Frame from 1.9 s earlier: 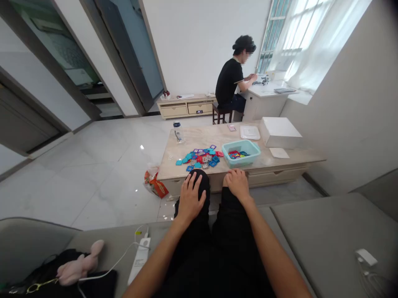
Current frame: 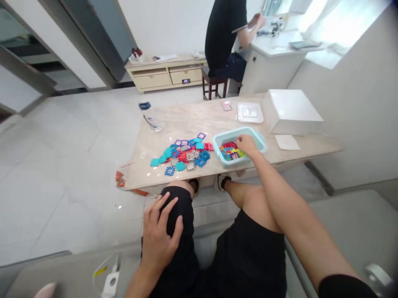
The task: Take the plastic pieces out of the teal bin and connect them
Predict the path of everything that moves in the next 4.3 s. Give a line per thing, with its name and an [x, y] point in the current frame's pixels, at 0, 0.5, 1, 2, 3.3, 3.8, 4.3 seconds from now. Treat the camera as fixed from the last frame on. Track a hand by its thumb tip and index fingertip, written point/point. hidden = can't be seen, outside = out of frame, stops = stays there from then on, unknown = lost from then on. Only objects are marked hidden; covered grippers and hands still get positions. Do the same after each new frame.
right hand: [238, 139]/[236, 141] [225, 145]/[231, 144] [221, 146]/[230, 147] [222, 147]/[229, 146] unknown

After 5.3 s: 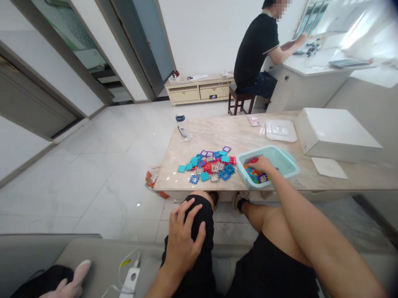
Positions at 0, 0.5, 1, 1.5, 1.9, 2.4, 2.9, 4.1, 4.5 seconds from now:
bunch of red and blue plastic pieces: [254, 161] [256, 161] [268, 159] [272, 151] [223, 147] [222, 151] [214, 148] [212, 159] [212, 158]
left hand: [199, 222]/[202, 206] [199, 223]/[201, 207] [198, 224]/[200, 207] [190, 226]/[192, 207] [200, 170]/[201, 163] [220, 144]/[224, 151] [218, 149]/[214, 147] [202, 158]/[202, 160] [203, 158]/[204, 159]
right hand: [247, 164]/[253, 164] [249, 164]/[255, 164] [254, 159]/[259, 163] [258, 145]/[259, 147] [218, 141]/[219, 145] [218, 144]/[220, 147] [211, 142]/[214, 145] [214, 152]/[216, 154] [215, 155]/[217, 156]

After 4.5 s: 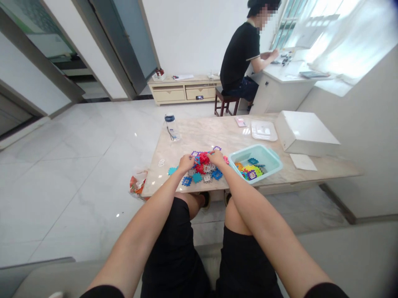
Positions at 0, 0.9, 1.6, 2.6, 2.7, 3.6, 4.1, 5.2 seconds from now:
bunch of red and blue plastic pieces: [202, 159] [212, 160] stops
left hand: [195, 159]/[196, 160] [199, 159]/[200, 161] [208, 157]/[205, 161] [210, 157]/[210, 155] unknown
right hand: [207, 155]/[209, 156] [226, 149]/[225, 150] [253, 159]/[250, 158] [242, 178]/[242, 166] [241, 178]/[243, 167] [240, 177]/[245, 171] stops

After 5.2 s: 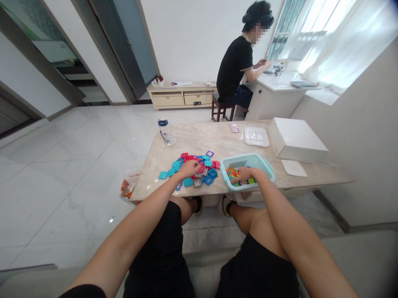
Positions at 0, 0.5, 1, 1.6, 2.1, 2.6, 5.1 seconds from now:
left hand: [200, 167]/[198, 172] [199, 168]/[197, 171] [202, 168]/[199, 171] [201, 166]/[200, 170] [224, 166]/[222, 173] [224, 168]/[223, 174] [214, 160]/[214, 154]
right hand: [232, 183]/[238, 177] [231, 183]/[237, 178] [231, 184]/[237, 181] [229, 181]/[236, 181] [225, 173]/[233, 179] [224, 177]/[232, 181] unknown

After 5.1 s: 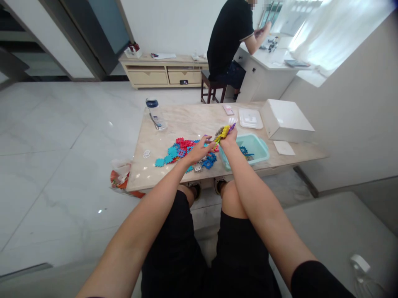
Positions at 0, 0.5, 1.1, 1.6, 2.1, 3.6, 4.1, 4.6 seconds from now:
bunch of yellow, purple and grey plastic pieces: hidden [195, 141] [190, 152] [194, 155] [186, 151] stops
left hand: [215, 144]/[213, 138] [193, 146]/[191, 149] [185, 153]/[184, 150] [194, 156]/[193, 157] [187, 147]/[188, 147] [216, 153]/[214, 155] [218, 157]/[217, 157] [217, 158]/[216, 159]

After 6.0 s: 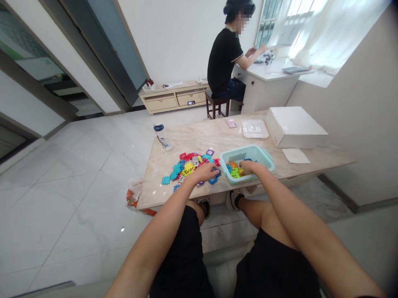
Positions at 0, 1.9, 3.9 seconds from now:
bunch of yellow, green and orange plastic pieces: [237, 170] [237, 169] [208, 149]
left hand: [218, 172]/[218, 173] [222, 172]/[219, 173] [217, 195]/[215, 192]
right hand: [242, 176]/[239, 169] [243, 178]/[245, 174] [207, 144]/[207, 147]

